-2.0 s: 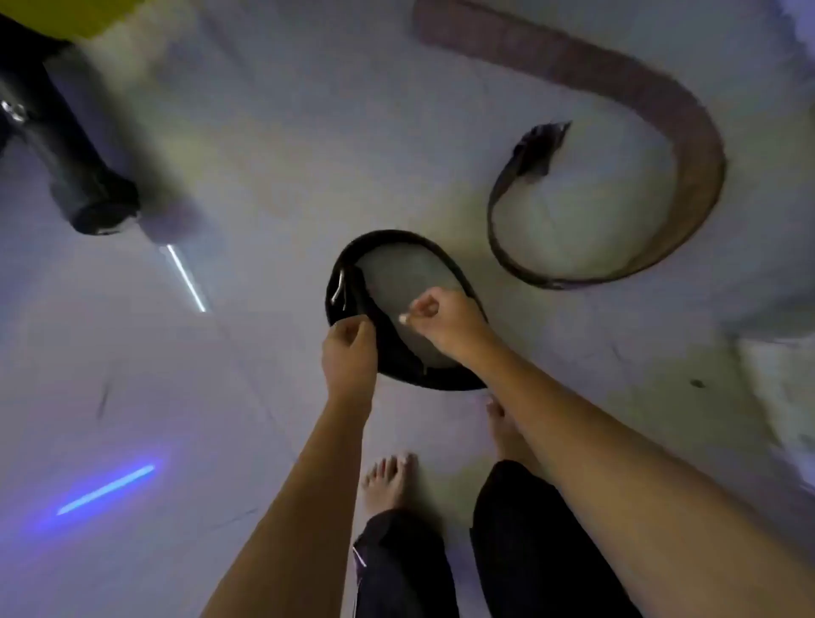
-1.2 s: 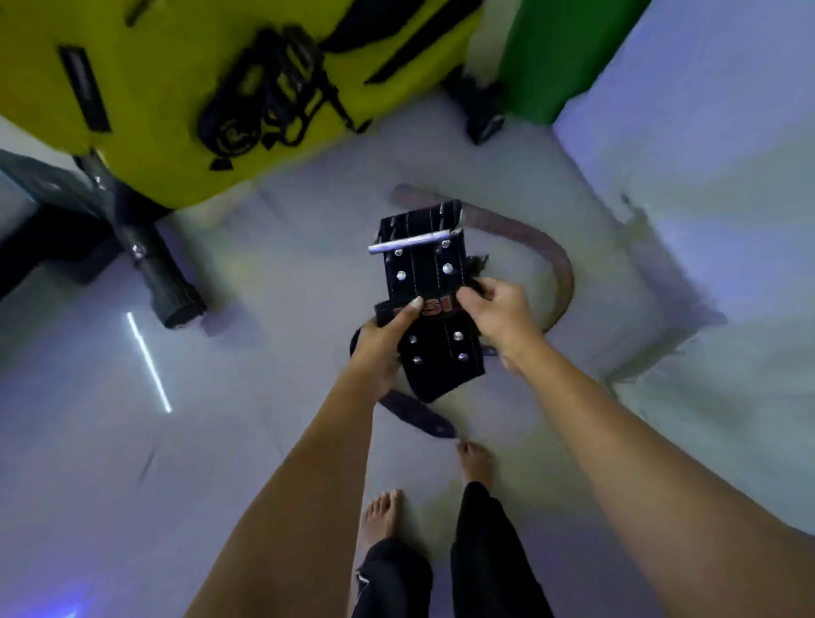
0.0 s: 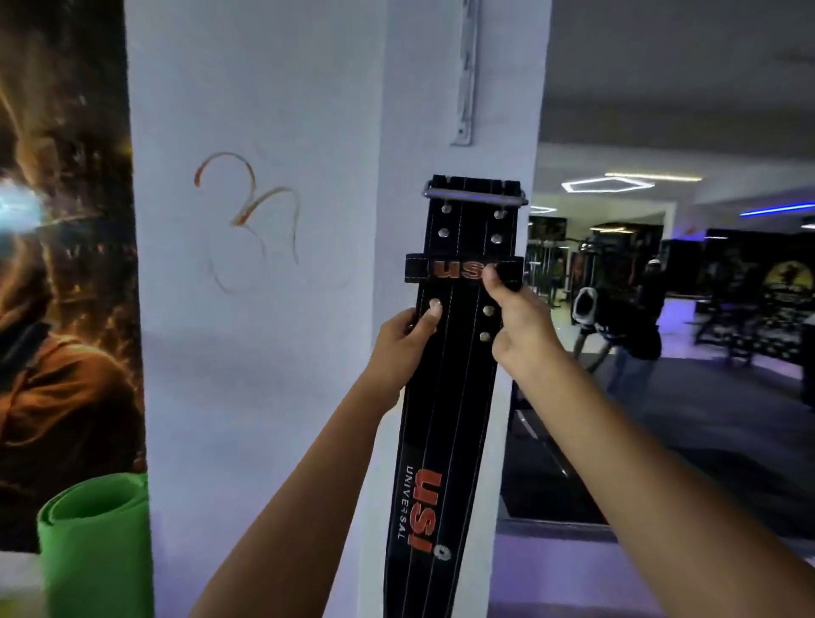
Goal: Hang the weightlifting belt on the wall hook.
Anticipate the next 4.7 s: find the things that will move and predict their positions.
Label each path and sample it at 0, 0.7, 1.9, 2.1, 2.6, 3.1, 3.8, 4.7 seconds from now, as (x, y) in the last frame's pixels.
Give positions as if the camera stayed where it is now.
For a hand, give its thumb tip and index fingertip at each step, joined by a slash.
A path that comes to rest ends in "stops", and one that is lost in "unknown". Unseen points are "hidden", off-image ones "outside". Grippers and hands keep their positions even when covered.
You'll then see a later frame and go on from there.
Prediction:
black USI weightlifting belt with red logo: (446, 401) (495, 378) (495, 385) (491, 386) (490, 380) (486, 367) (486, 382) (495, 397)
left hand: (439, 307)/(448, 326) (489, 306)/(500, 314) (482, 478)/(491, 469) (483, 325)/(486, 329) (490, 224)/(489, 233) (485, 203)/(484, 212) (488, 217)/(487, 225) (445, 142)/(463, 157)
right hand: (478, 266)/(478, 273) (521, 246)/(515, 244) (534, 246)/(532, 240) (531, 255)/(525, 248) (488, 410)/(500, 390) (496, 439)/(493, 409) (517, 322)/(512, 315) (513, 237)/(524, 237)

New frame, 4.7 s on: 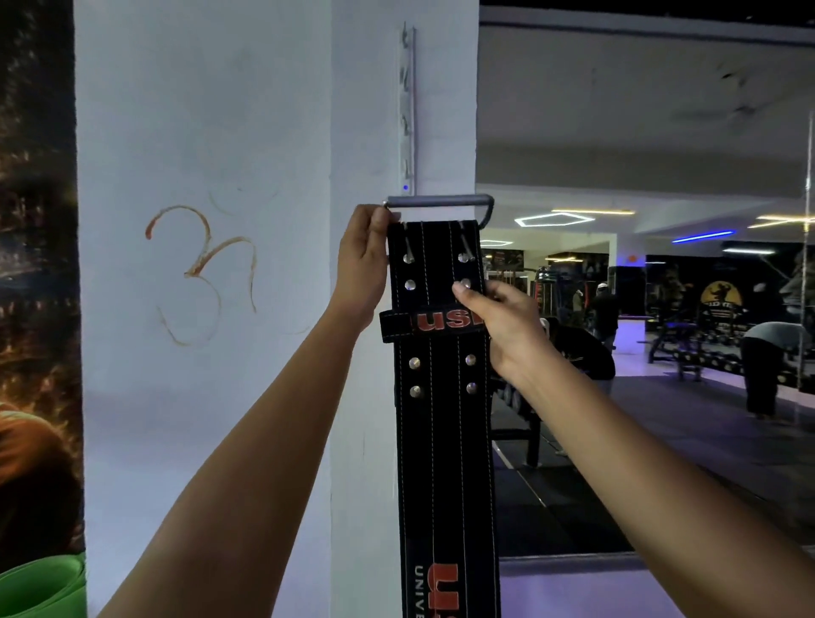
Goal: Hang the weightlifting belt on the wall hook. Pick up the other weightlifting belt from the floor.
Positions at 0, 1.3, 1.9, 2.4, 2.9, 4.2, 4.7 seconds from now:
black USI weightlifting belt with red logo: (446, 440) (409, 324) (416, 316) (407, 323) (409, 352) outside outside
left hand: (381, 208)/(398, 220) (373, 149)/(386, 170) (380, 167)/(388, 183) (387, 198)/(389, 200) (386, 271)/(376, 271) outside outside
right hand: (449, 288)/(458, 288) (437, 152)/(426, 169) (429, 169)/(426, 175) (429, 194)/(424, 203) (423, 267)/(425, 269) outside outside

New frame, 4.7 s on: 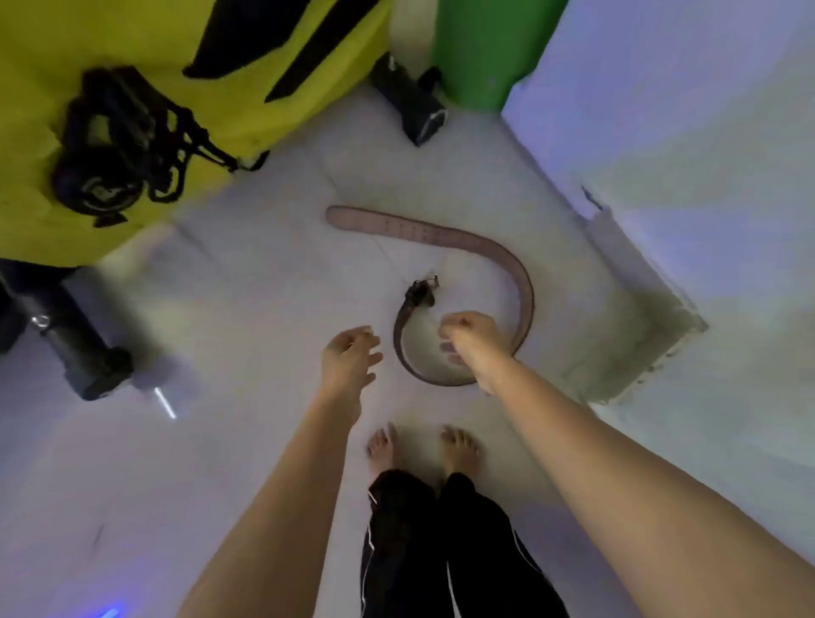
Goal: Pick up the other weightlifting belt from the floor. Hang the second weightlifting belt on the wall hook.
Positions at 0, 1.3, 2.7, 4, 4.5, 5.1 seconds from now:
black Rishi Fitness weightlifting belt with brown lining: (523, 312) (574, 256) hidden hidden hidden hidden
left hand: (370, 335)/(374, 330) (654, 89)/(641, 110) unknown
right hand: (436, 323)/(433, 324) (778, 123)/(748, 80) unknown

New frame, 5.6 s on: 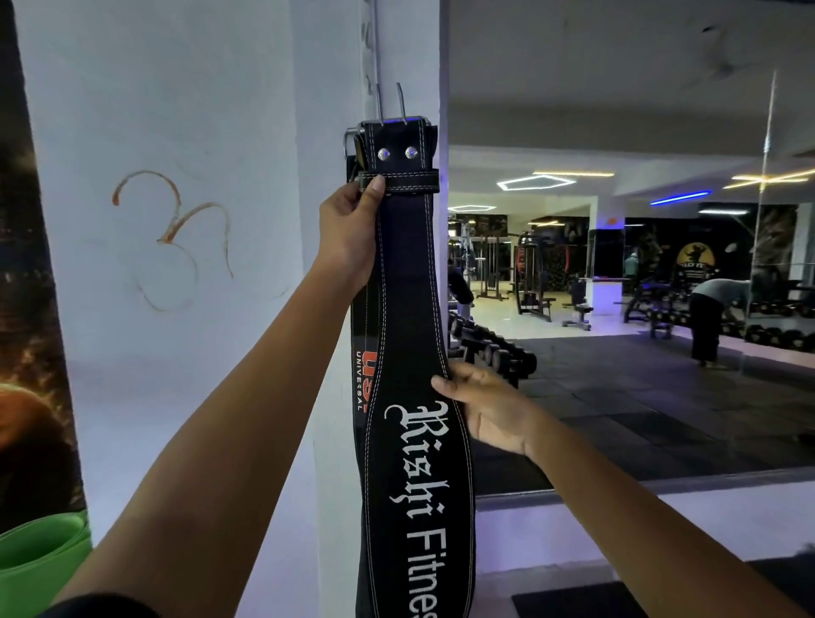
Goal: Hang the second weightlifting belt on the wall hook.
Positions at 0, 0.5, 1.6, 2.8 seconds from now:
black Rishi Fitness weightlifting belt with brown lining: (411, 382) (407, 390) (385, 385) (383, 236)
left hand: (381, 182)/(394, 189) (374, 200)/(387, 207) (344, 179)/(355, 190) (348, 84)/(352, 87)
right hand: (430, 393)/(416, 376) (438, 252)/(424, 251) (394, 177)/(400, 184) (375, 80)/(385, 88)

